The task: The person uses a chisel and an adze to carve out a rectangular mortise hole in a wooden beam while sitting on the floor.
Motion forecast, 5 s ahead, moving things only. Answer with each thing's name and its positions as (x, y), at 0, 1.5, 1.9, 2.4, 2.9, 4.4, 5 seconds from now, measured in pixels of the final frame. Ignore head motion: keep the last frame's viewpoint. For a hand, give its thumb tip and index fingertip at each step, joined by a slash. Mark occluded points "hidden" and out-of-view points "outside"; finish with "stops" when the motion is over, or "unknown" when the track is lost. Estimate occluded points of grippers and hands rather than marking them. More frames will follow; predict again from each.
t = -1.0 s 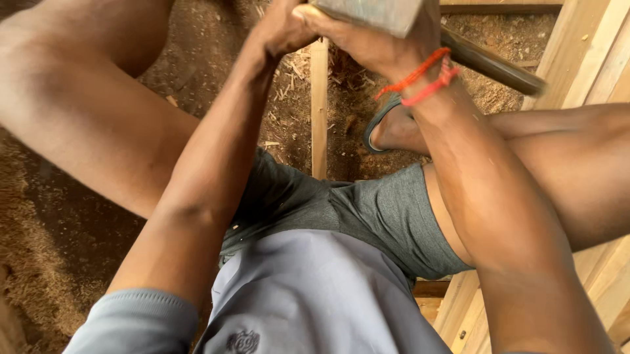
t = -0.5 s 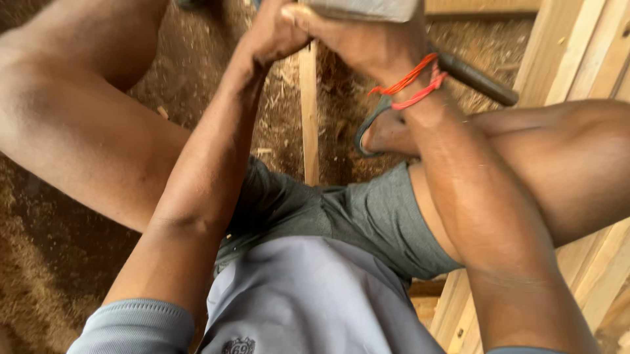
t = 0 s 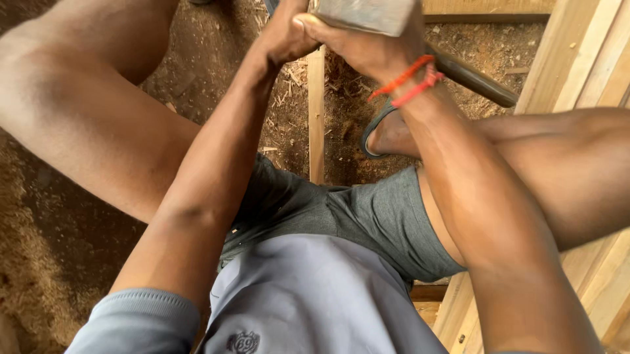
steel adze with wooden handle: (389, 18) outside outside outside outside (384, 7) outside
narrow chisel with bright green handle: hidden outside outside outside outside hidden (253, 29)
left hand: (325, 24)/(326, 2) outside outside outside outside (327, 70)/(327, 64) outside
right hand: (300, 30)/outside outside outside outside outside (289, 26)/outside (363, 11)/outside

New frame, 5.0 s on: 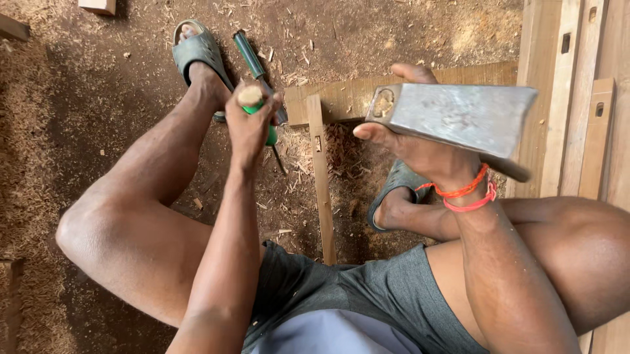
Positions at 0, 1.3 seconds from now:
steel adze with wooden handle: (455, 120) (445, 135)
narrow chisel with bright green handle: (266, 130) (271, 148)
left hand: (277, 100)/(268, 102) (329, 161)/(305, 140)
right hand: (357, 140)/(390, 83) (389, 175)/(414, 156)

